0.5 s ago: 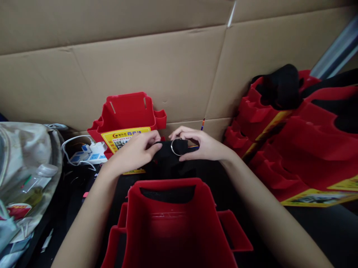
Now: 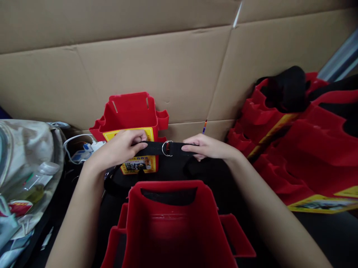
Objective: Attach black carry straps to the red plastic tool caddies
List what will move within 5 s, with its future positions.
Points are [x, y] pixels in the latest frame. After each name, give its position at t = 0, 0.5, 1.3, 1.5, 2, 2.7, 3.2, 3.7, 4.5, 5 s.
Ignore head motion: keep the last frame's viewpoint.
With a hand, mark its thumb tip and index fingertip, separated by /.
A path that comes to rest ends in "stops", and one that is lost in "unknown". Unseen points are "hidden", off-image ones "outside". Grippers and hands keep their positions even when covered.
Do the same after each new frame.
red plastic tool caddy: [172, 225] [172, 225] [172, 225] [172, 225] [171, 232] [210, 172] [208, 148] [208, 153] stops
black carry strap: [167, 148] [163, 144] [155, 205] [151, 200] [171, 201] [202, 127] stops
left hand: [146, 144]/[144, 146] [119, 130]/[124, 134] [122, 161]/[128, 169] [128, 158]/[128, 145] [145, 261]/[154, 248] [197, 186]/[192, 164] [195, 153]/[191, 141] [184, 188]/[182, 168] [160, 203]/[165, 187] unknown
right hand: [184, 150]/[195, 152] [210, 123]/[209, 141] [167, 165]/[165, 153] [158, 173]/[151, 158] [189, 263]/[175, 242] [244, 187]/[225, 168] [219, 157]/[221, 139] [189, 190]/[185, 170] [179, 206]/[169, 191] unknown

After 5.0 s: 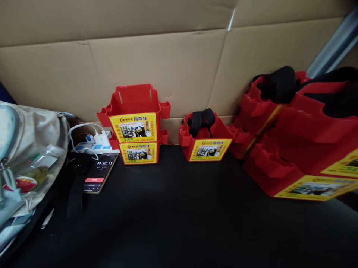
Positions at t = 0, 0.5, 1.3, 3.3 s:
red plastic tool caddy: [134, 115] [134, 115] [142, 115] [178, 186]

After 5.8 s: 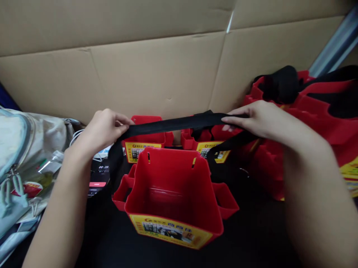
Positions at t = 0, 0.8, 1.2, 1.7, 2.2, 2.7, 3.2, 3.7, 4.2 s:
black carry strap: [173, 124] [175, 143] [174, 132] [172, 136] [204, 146] [205, 152] [205, 158] [209, 163] [195, 161]
left hand: [128, 126]/[134, 125] [157, 136]/[159, 136] [146, 133]/[144, 138] [168, 136]/[163, 136] [171, 156]/[168, 163] [170, 155]/[168, 162] [170, 156]/[166, 161] [170, 156]/[164, 162] [169, 157]/[169, 159]
right hand: [219, 119]/[220, 125] [197, 135]/[191, 121] [205, 132]/[201, 132] [178, 134]/[168, 130] [196, 151]/[188, 156] [193, 153]/[189, 158] [195, 155]/[190, 154] [195, 154]/[188, 154] [195, 157]/[185, 151]

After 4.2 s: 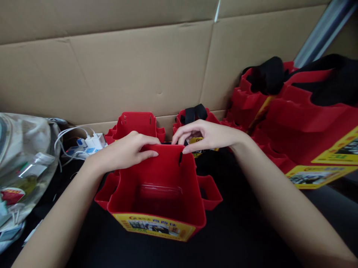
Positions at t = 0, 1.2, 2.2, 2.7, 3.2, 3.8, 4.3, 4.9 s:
black carry strap: [182, 155] [111, 157] [175, 158] [146, 169] [113, 182] [122, 209] [122, 208] [107, 201]
left hand: [158, 152]/[158, 155] [32, 169]/[33, 180] [169, 160]/[163, 163] unknown
right hand: [184, 151]/[174, 145] [185, 147]/[180, 149] [185, 147]/[182, 150] [185, 146]/[177, 148] [163, 183]/[157, 190] [170, 231]/[161, 243] [165, 232]/[159, 245] [172, 243]/[161, 239]

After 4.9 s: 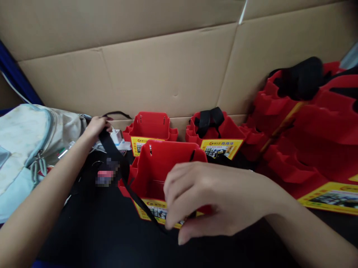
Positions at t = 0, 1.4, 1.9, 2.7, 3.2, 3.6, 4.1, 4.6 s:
red plastic tool caddy: [168, 182] [171, 186] [169, 188] [172, 189] [172, 189] [173, 191] [172, 195] [171, 195]
black carry strap: [128, 182] [143, 152] [145, 155] [151, 152] [149, 153] [168, 133] [131, 186] [171, 139]
right hand: [179, 223]/[170, 220] [166, 144]/[162, 144] [166, 146]/[162, 148] [164, 147]/[151, 142] [154, 149]/[148, 151] [183, 120]/[179, 120] [161, 148]/[151, 145] [171, 141]/[160, 132]

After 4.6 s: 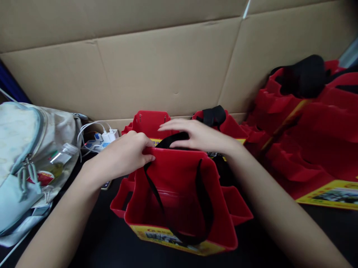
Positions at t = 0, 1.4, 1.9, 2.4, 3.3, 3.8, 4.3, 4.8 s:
red plastic tool caddy: [179, 201] [187, 195] [179, 194] stops
black carry strap: [175, 139] [170, 138] [175, 129] [173, 127] [173, 141] [166, 135] [175, 152] [185, 143]
left hand: [150, 154]/[148, 160] [156, 161]/[148, 174] [160, 133]/[160, 136] [127, 137]/[125, 140] [159, 140]/[160, 126] [165, 137]/[164, 148] [174, 151]/[173, 158] [190, 145]/[188, 156]
right hand: [175, 142]/[162, 132] [186, 124]/[180, 125] [190, 128]/[180, 126] unknown

